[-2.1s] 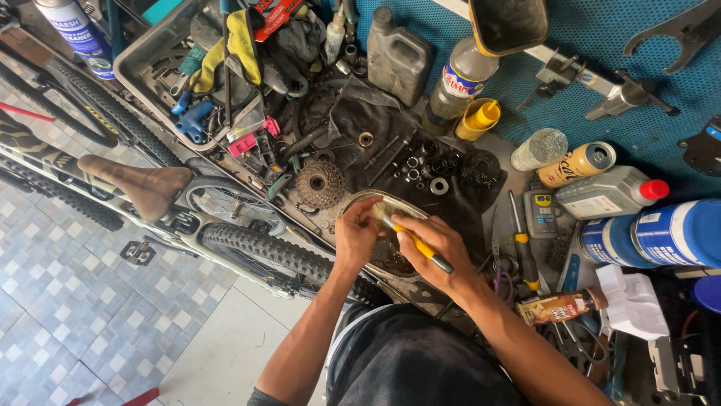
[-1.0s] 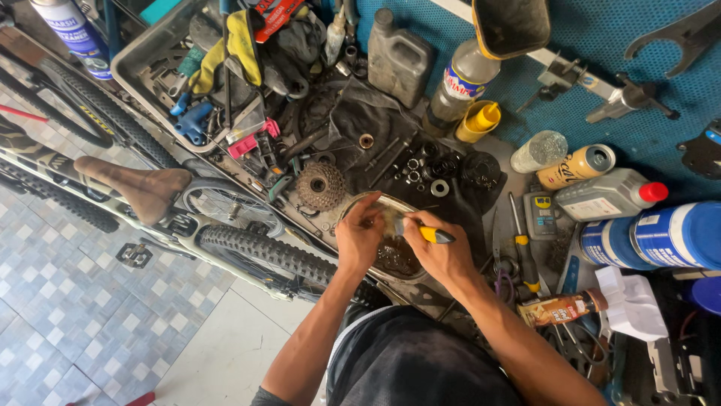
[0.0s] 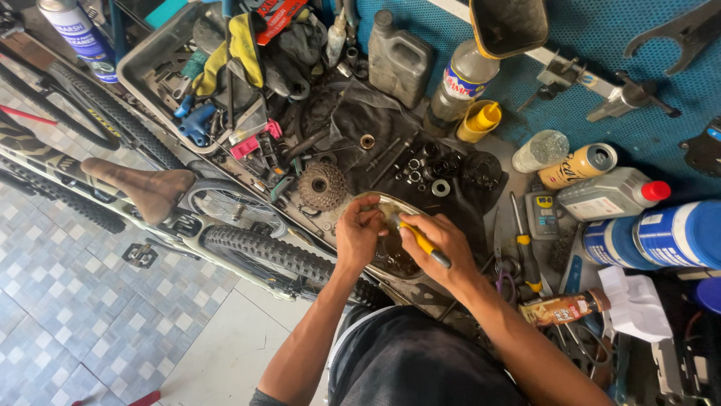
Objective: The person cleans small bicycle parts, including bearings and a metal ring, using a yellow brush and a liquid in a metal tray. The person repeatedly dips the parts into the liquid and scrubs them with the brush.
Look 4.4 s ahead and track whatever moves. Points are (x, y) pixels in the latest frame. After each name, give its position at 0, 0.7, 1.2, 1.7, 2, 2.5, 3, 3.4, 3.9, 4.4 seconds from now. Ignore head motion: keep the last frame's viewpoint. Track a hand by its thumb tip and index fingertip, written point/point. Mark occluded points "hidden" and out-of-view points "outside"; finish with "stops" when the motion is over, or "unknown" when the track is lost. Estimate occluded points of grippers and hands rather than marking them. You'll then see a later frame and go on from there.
yellow-handled brush: (417, 235) (423, 245) (423, 263) stops
purple-handled scissors: (501, 273) (501, 273) (504, 286) (436, 224) (423, 219) (419, 221) (430, 220) (432, 221) (443, 222) (438, 223)
small metal ring: (380, 211) (382, 211) (392, 206) (394, 205) (392, 204) (396, 215) (399, 211) (397, 217) stops
left hand: (378, 217)/(378, 199) (372, 211)/(377, 202) (385, 210)/(392, 199) (388, 208)/(394, 197) (386, 206)/(391, 194) (391, 215)/(399, 205) (395, 216)/(400, 204) (394, 219)/(400, 208) stops
right hand: (403, 234)/(402, 218) (425, 260)/(415, 237) (493, 251)/(512, 228) (439, 238)/(440, 222) (423, 232)/(424, 223) (427, 232)/(426, 223) (435, 230)/(433, 222) (437, 226)/(435, 219) (438, 228)/(423, 211) (436, 230)/(425, 220)

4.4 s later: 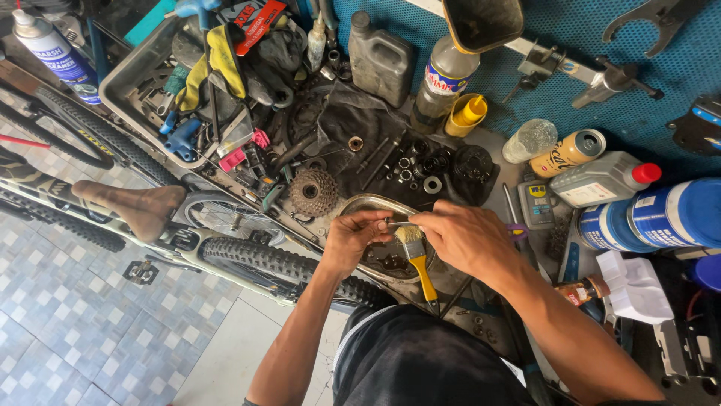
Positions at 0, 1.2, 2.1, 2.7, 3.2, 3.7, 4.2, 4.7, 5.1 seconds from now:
yellow-handled brush: (418, 263) (418, 263) (419, 260) (414, 244) (406, 233) (398, 231) (410, 232) (430, 229) (413, 252)
purple-handled scissors: (426, 223) (423, 224) (515, 234) stops
small metal ring: (388, 222) (388, 222) (375, 218) (371, 221) (364, 218) (366, 214) (366, 225) stops
left hand: (382, 224)/(389, 214) (385, 225)/(390, 215) (373, 224)/(375, 211) (367, 225)/(370, 210) (362, 220)/(360, 203) (368, 219)/(364, 202) (370, 223)/(377, 218) (366, 225)/(371, 215) (367, 227)/(371, 210)
right hand: (426, 230)/(415, 220) (425, 228)/(418, 219) (439, 273)/(408, 265) (402, 252)/(403, 237) (393, 223)/(396, 224) (387, 224)/(395, 227) (399, 224)/(395, 221) (415, 223)/(411, 221) (405, 255)/(414, 236)

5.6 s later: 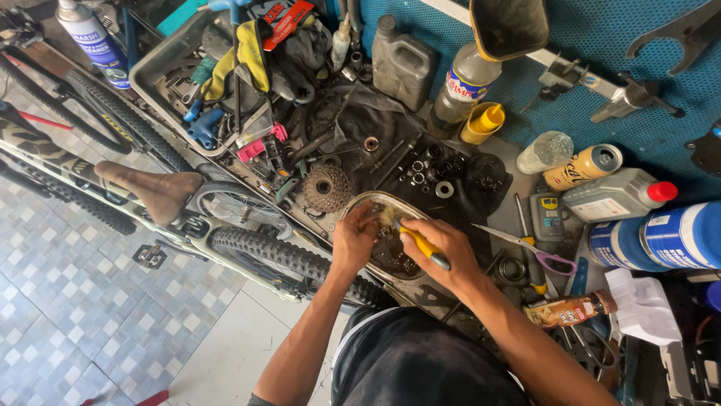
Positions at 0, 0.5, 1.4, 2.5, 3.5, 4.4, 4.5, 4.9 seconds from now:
yellow-handled brush: (416, 238) (411, 238) (424, 239) (427, 248) (429, 255) (456, 254) (462, 249) (470, 247)
left hand: (373, 226)/(371, 202) (373, 224)/(373, 197) (376, 221)/(379, 209) (380, 224)/(387, 216) (382, 225)/(386, 216) (382, 206)/(380, 189) (375, 215)/(372, 203) (416, 251)/(389, 214)
right hand: (402, 237)/(403, 221) (398, 235)/(401, 224) (411, 236)/(413, 231) (417, 247)/(422, 243) (419, 251)/(419, 244) (440, 249)/(439, 244) (448, 242)/(446, 235) (457, 237)/(455, 229)

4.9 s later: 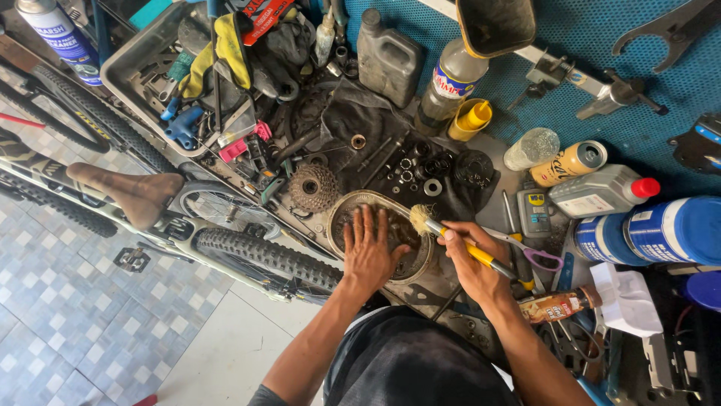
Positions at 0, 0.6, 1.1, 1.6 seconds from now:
yellow-handled brush: (462, 242) (462, 244) (456, 244) (439, 248)
left hand: (408, 246)/(380, 209) (430, 279)/(425, 249) (367, 249)/(380, 232) (403, 278)/(392, 254)
right hand: (449, 233)/(447, 224) (449, 234)/(446, 225) (441, 237)/(438, 230) (426, 244)/(430, 240)

